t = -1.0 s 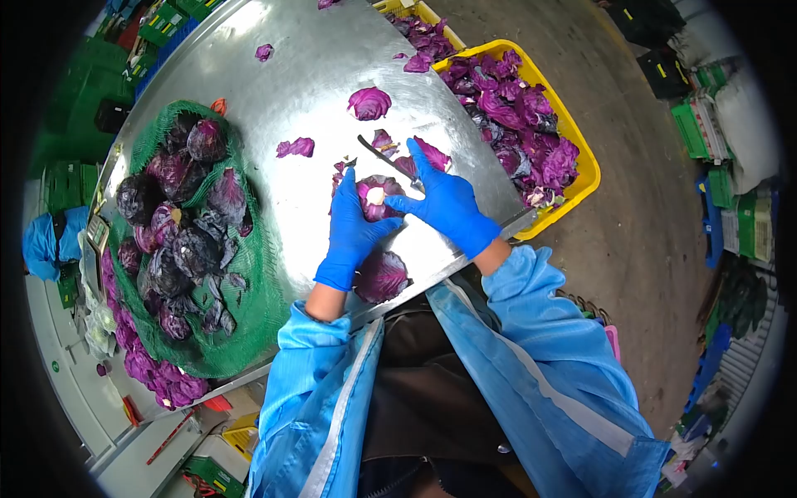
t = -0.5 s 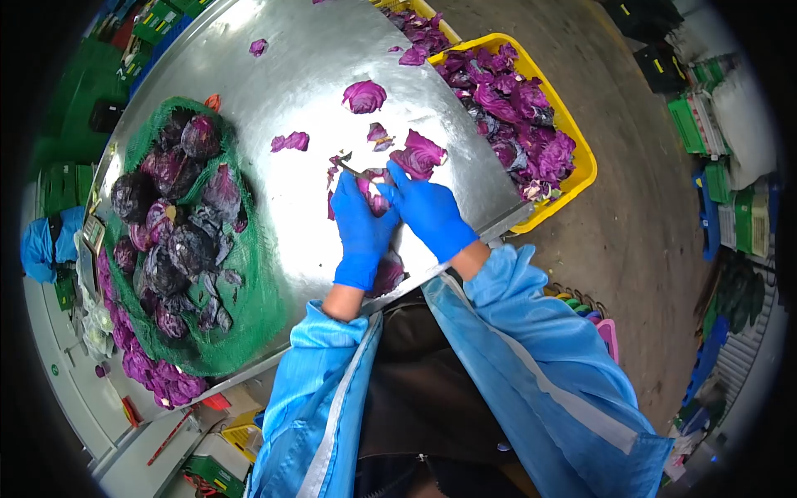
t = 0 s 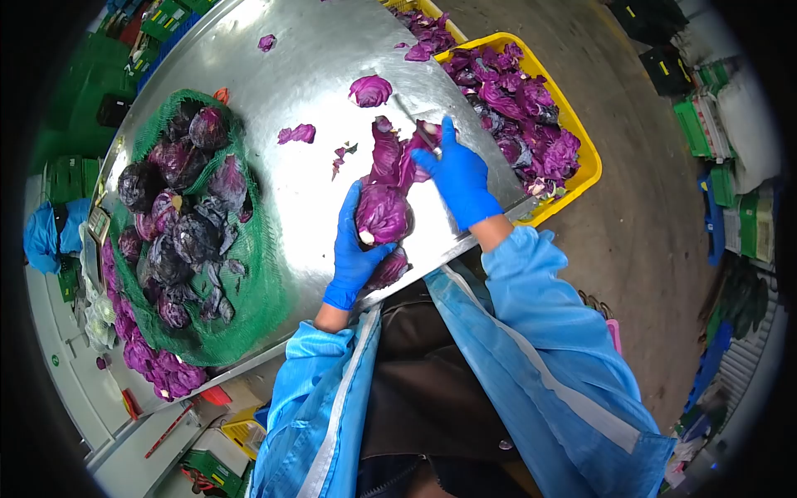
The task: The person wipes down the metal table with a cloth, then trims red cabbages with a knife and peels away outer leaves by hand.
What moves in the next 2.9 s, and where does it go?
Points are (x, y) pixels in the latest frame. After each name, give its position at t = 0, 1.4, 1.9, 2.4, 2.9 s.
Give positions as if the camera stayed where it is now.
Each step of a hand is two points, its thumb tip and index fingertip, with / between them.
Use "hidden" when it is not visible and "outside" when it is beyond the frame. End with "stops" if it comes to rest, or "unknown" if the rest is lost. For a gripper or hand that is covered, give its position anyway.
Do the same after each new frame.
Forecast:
red cabbage head: (382, 213) (371, 208) (375, 217) (377, 215) (350, 196)
small knife: (415, 124) (368, 192) (382, 190) (386, 179) (430, 157)
left hand: (398, 244)/(356, 187) (349, 197)/(343, 176) (348, 196)/(363, 184) (355, 193)/(374, 182) (302, 187)/(346, 175)
right hand: (412, 159)/(431, 128) (390, 215)/(380, 181) (401, 222)/(388, 201) (391, 211)/(378, 187) (436, 167)/(431, 150)

